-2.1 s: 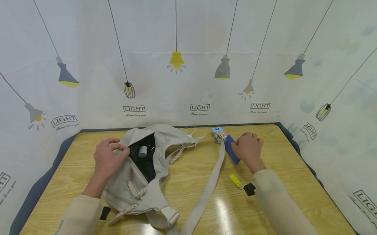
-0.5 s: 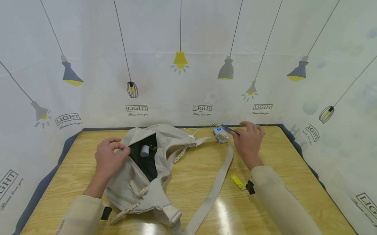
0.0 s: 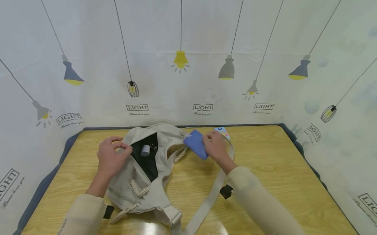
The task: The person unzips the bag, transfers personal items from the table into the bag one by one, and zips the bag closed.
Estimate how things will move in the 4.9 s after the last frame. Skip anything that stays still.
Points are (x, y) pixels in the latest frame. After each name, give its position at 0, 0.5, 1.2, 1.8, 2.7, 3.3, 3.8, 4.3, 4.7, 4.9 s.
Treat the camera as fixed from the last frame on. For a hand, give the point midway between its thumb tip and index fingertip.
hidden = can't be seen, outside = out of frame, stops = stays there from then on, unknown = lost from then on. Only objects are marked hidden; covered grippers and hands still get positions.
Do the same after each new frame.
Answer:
beige canvas shoulder bag: (145, 174) (146, 174) (146, 175) (145, 176) (145, 176) (150, 161) (150, 161) (156, 152) (156, 156) (154, 159)
blue card holder: (196, 144) (163, 149) (160, 162) (148, 160) (148, 166) hidden hidden hidden hidden hidden
left hand: (132, 148) (134, 148) (135, 148) (137, 148) (132, 147) (123, 141) (122, 146) stops
right hand: (203, 137) (171, 145) (166, 155) (152, 153) (168, 157) (164, 136) (171, 135) (167, 128) (173, 135) (172, 141)

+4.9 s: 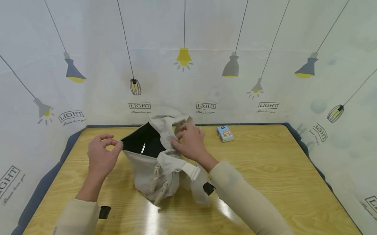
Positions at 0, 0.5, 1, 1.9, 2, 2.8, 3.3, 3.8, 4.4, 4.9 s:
beige canvas shoulder bag: (157, 158) (152, 166) stops
light blue tissue pack: (225, 133) (225, 133) (225, 133) (224, 132) (225, 132) (218, 122) (195, 115) (161, 141) (152, 157) (148, 160)
right hand: (175, 140) (177, 146) (213, 138) (226, 137) (226, 137) (220, 125) (200, 120) (168, 140) (157, 152) (154, 148)

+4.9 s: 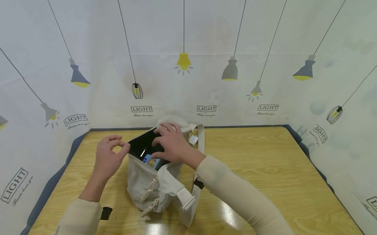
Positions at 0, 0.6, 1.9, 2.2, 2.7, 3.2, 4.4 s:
beige canvas shoulder bag: (156, 168) (154, 167) (154, 167) (154, 167) (151, 166) (144, 163) (145, 164)
white charger with cable: (193, 140) (193, 140) (192, 141) (191, 144) (191, 149) (193, 152) (202, 141)
left hand: (131, 146) (129, 146) (128, 146) (129, 146) (124, 143) (123, 136) (124, 139)
right hand: (156, 149) (195, 126) (193, 141) (192, 143) (193, 148) (194, 151) (204, 142)

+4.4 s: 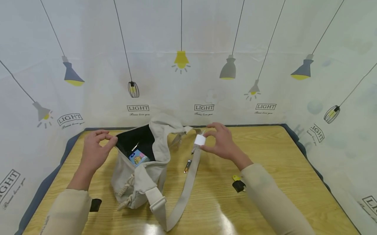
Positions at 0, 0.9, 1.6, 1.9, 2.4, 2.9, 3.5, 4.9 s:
white charger with cable: (200, 140) (181, 116) (136, 128) (139, 141) (143, 150) stops
right hand: (202, 142) (186, 120) (144, 129) (145, 140) (148, 147) (149, 144) (175, 131) (189, 164)

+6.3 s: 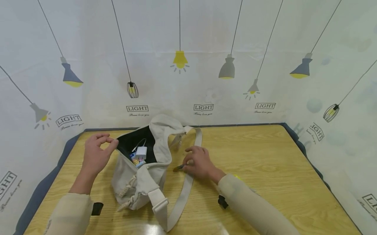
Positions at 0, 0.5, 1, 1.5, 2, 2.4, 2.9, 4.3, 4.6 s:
metal nail clipper: (179, 168) (187, 147) (169, 139) (148, 148) hidden hidden hidden hidden hidden
right hand: (185, 164) (190, 147) (175, 139) (155, 145) (150, 154) (152, 146) (190, 139) (239, 182) (238, 180)

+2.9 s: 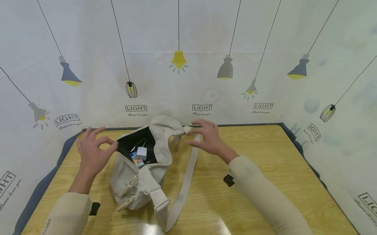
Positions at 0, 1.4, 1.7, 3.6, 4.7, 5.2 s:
key with yellow tag: hidden (237, 181) (237, 180) hidden (146, 146) (140, 154)
right hand: (189, 138) (237, 181) (237, 180) (200, 147) (145, 140) (138, 145)

